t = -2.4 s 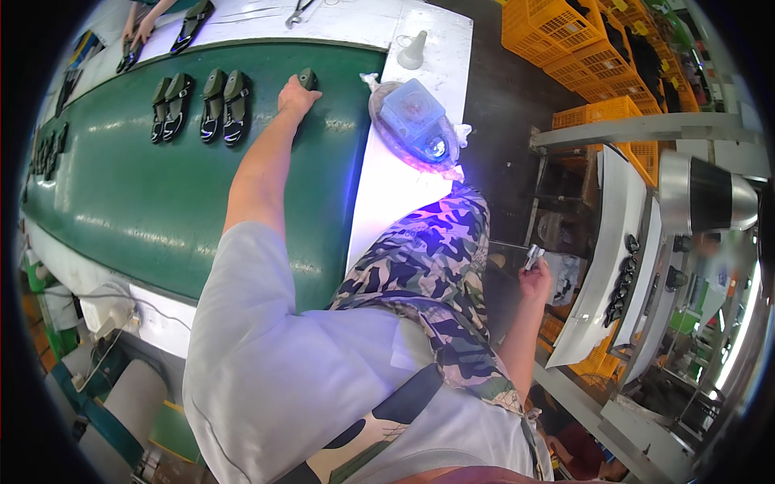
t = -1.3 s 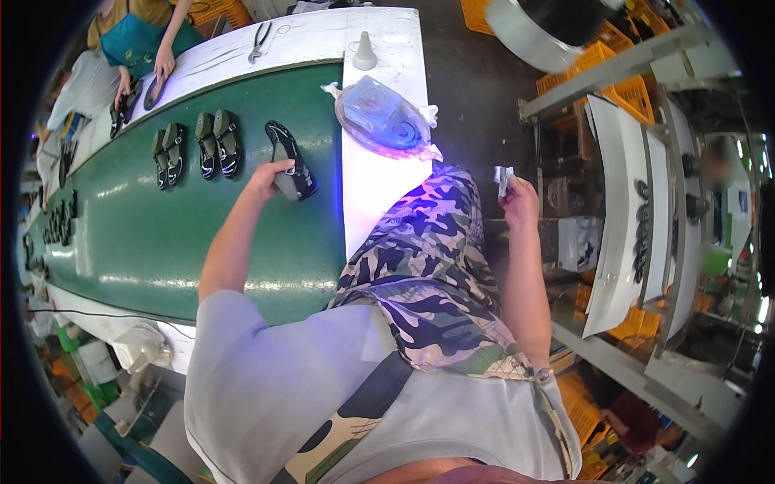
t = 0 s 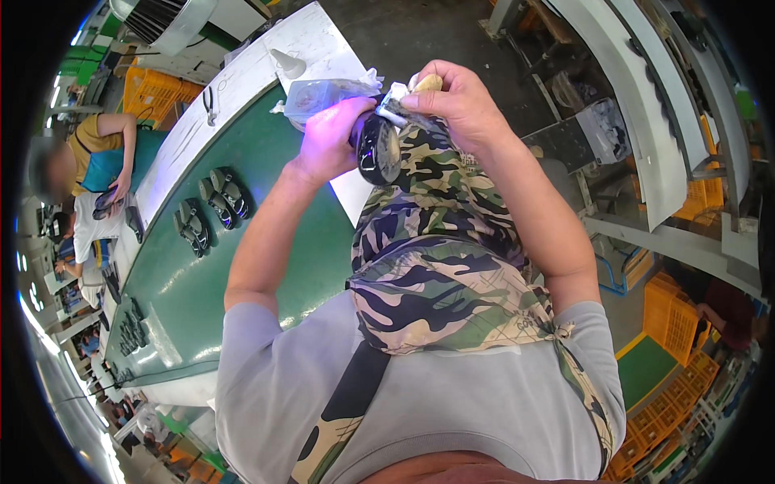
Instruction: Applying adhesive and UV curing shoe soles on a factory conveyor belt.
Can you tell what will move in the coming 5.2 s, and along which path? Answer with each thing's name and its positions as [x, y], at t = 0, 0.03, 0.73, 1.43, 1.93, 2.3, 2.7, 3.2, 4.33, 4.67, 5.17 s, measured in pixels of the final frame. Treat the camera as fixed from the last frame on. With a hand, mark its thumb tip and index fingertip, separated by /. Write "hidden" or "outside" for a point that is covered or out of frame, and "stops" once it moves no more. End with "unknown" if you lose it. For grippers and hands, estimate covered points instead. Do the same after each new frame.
cloth-wrapped adhesive brush: [406, 97] [406, 96] [414, 76] [423, 137] [459, 127] [480, 131] [507, 107] [516, 138] [519, 142] [515, 119] [523, 116]
glossy black shoe on last: [377, 148] [378, 146] [386, 152] [384, 141] [382, 127] [396, 112] [434, 82] hidden hidden hidden hidden
glossy black shoe on last: [234, 194] [234, 194] [234, 194] [234, 194] [234, 194] [234, 194] [234, 194] [234, 194] [234, 194] [234, 194] [256, 174]
left hand: [376, 132]/[374, 103] [377, 134]/[375, 103] [386, 191]/[396, 132] [380, 140]/[395, 115] [367, 123]/[386, 98] [392, 117]/[392, 85] [458, 111]/[442, 66] unknown
right hand: [405, 100]/[415, 92] [405, 100]/[416, 91] [414, 85]/[427, 75] [425, 145]/[438, 133] [457, 135]/[468, 130] [479, 129]/[487, 128] [513, 107]/[521, 110] [520, 134]/[523, 139] [527, 135]/[525, 137] [524, 112]/[523, 114] [529, 106]/[530, 109]

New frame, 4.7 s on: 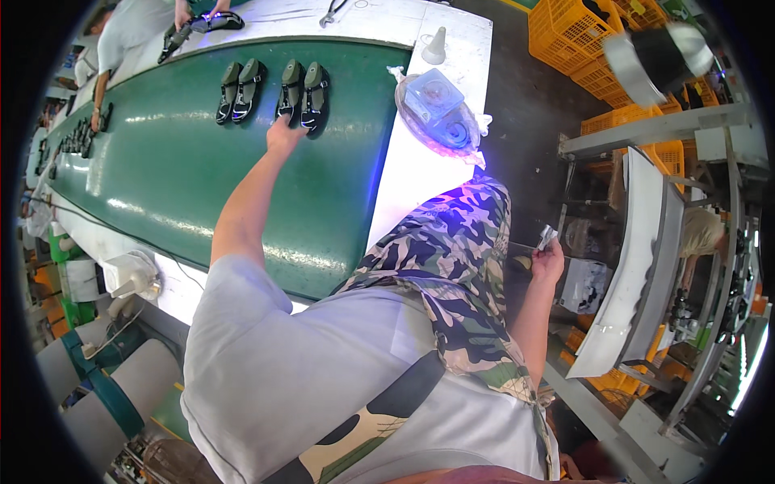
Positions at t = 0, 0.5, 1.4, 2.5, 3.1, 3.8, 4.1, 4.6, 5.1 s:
cloth-wrapped adhesive brush: [546, 238] [556, 243] [525, 181] [547, 185] [584, 180] [549, 190] [533, 207] [546, 235] [557, 232]
glossy black shoe on last: [314, 98] [320, 97] [317, 193] [537, 228] [530, 204] [530, 218] [527, 207] [522, 188] [547, 191]
left hand: [309, 131]/[288, 116] [333, 98]/[312, 95] [314, 208]/[307, 191] [502, 196]/[525, 173] [480, 211]/[494, 180] [490, 220]/[510, 207] [495, 198]/[512, 186] [498, 179]/[511, 158] [523, 194]/[535, 165]
right hand: [556, 239]/[553, 240] [567, 240]/[565, 242] [531, 180]/[536, 184] [549, 185]/[555, 187] [580, 184]/[588, 185] [547, 195]/[559, 199] [532, 211]/[543, 213] [540, 240]/[552, 244] [555, 233]/[560, 238]

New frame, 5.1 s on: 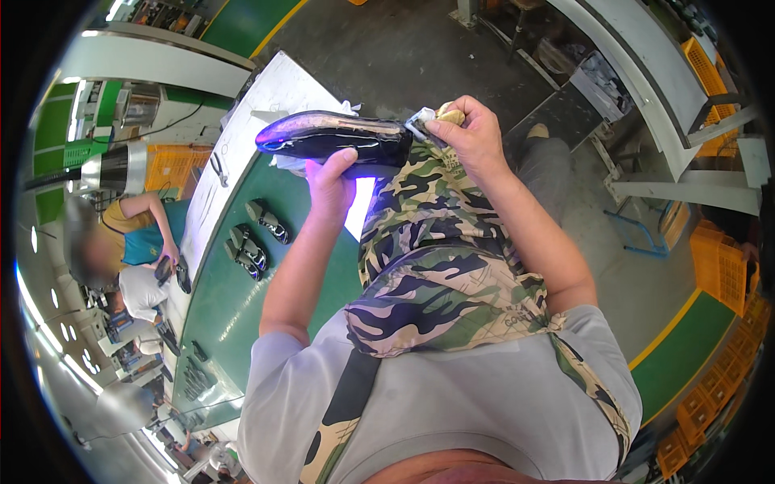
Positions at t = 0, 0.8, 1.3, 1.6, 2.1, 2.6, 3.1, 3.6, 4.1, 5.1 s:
cloth-wrapped adhesive brush: [431, 122] [516, 102] [507, 113] [502, 114] [509, 116] [452, 104] [366, 130] [349, 137] [350, 141] [301, 133]
glossy black shoe on last: [335, 143] outside outside outside outside stops
glossy black shoe on last: [268, 221] [268, 221] [268, 221] [268, 221] [268, 221] [268, 221] [277, 211] [312, 257] [318, 259] [264, 230]
left hand: [352, 154]/[342, 121] [476, 3]/outside outside outside [413, 112]/[403, 93] [301, 236]/[290, 243] [290, 197]/[279, 205] [346, 262]/[332, 236] [335, 261]/[333, 262] [293, 199]/[273, 184]
right hand: [429, 125]/[441, 120] [518, 100]/[524, 105] [511, 113]/[515, 117] [505, 114]/[509, 117] [515, 115]/[517, 117] [455, 101]/[458, 100] [364, 131]/[376, 125] [351, 137]/[351, 135] [354, 141]/[353, 137] [303, 133]/[307, 123]

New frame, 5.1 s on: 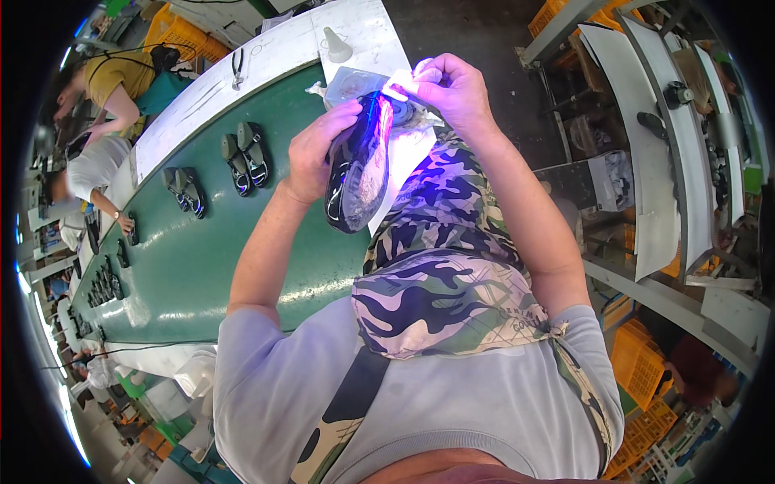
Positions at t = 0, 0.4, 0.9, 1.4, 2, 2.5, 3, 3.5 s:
cloth-wrapped adhesive brush: [408, 82] [411, 96] [431, 88] [458, 63] [455, 87] [466, 125] [520, 121] [557, 134]
glossy black shoe on last: [361, 163] [394, 166] [414, 133] [436, 141] [462, 155] [472, 127] [531, 121] [622, 118]
left hand: [358, 141]/[353, 115] [371, 135]/[371, 110] [384, 142]/[387, 106] [396, 184]/[410, 136] [409, 163]/[425, 127] [404, 109]/[416, 95] [412, 84]/[432, 72] [496, 94]/[485, 55]
right hand: [411, 84]/[420, 77] [414, 97]/[421, 89] [434, 93]/[443, 84] [460, 67]/[469, 61] [458, 94]/[471, 88] [469, 135]/[480, 126] [520, 128]/[527, 125] [558, 135]/[563, 137]

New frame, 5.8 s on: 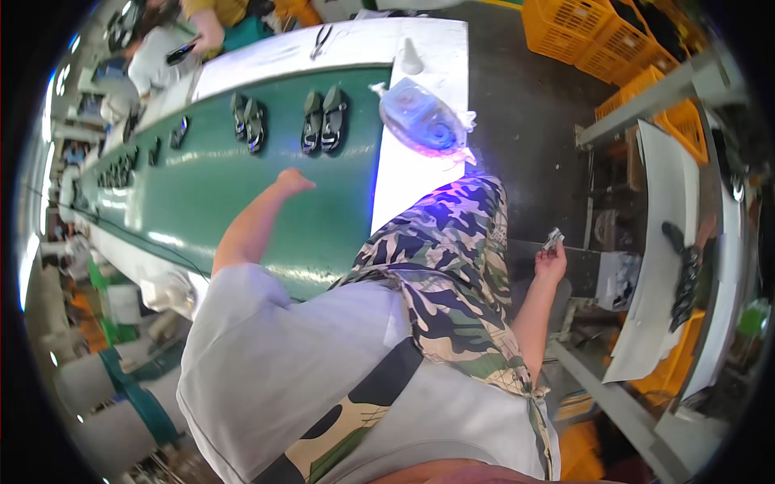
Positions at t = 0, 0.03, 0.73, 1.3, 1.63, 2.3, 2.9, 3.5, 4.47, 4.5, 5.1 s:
cloth-wrapped adhesive brush: [553, 241] [555, 239] [564, 238] [520, 175] [509, 161] [516, 146] [504, 146] [517, 132] [491, 193] [494, 195] [533, 191]
glossy black shoe on last: [333, 120] [333, 120] [321, 107] [301, 185] [305, 197] [449, 165] [474, 179] [475, 179] [481, 165] [484, 165] [574, 183]
left hand: [320, 187]/[306, 173] [315, 187]/[301, 176] [354, 117]/[338, 111] [330, 228]/[322, 197] [322, 212]/[317, 206] [445, 155]/[454, 126] [457, 168]/[471, 135] [434, 204]/[454, 172] [441, 159]/[459, 141] [441, 158]/[459, 138] [474, 156]/[484, 126]
right hand: [560, 238]/[558, 238] [562, 238]/[559, 238] [572, 234]/[571, 233] [530, 172]/[532, 175] [517, 157]/[522, 160] [514, 145]/[526, 146] [503, 148]/[513, 146] [518, 140]/[532, 138] [492, 201]/[507, 201] [495, 201]/[509, 201] [532, 192]/[540, 196]

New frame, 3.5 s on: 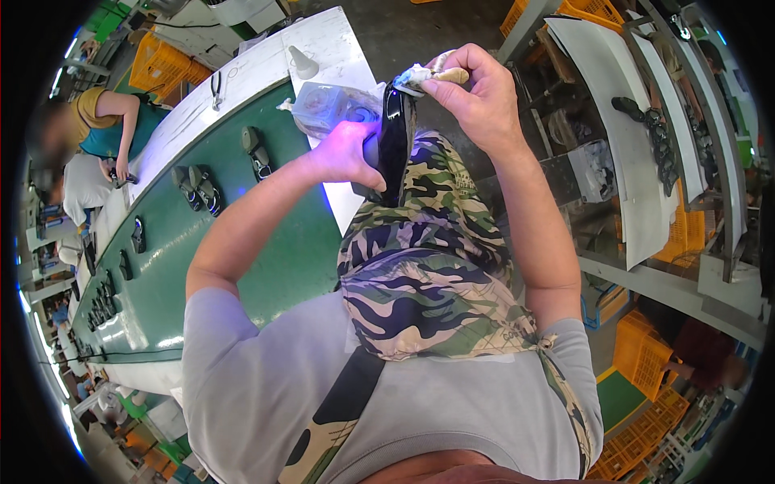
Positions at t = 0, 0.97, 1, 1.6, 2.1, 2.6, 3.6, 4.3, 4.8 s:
cloth-wrapped adhesive brush: [424, 77] [428, 148] [432, 148] [470, 126] [538, 116] [512, 165] [520, 167] [538, 166] [488, 130]
glossy black shoe on last: [392, 143] [368, 125] [367, 124] [384, 97] [502, 35] hidden hidden hidden hidden
glossy black shoe on last: [257, 154] [257, 154] [257, 154] [257, 154] [257, 154] [257, 154] [257, 154] [289, 144] [287, 197]
left hand: [381, 184]/[387, 145] [367, 139]/[377, 113] [367, 138]/[376, 111] [396, 121]/[393, 87] [502, 78]/[491, 31] unknown
right hand: [428, 84]/[441, 76] [434, 154]/[448, 147] [437, 153]/[450, 147] [470, 127]/[480, 127] [535, 119]/[538, 121] [516, 163]/[517, 168] [530, 165]/[526, 165] [546, 161]/[544, 161] [497, 125]/[497, 126]

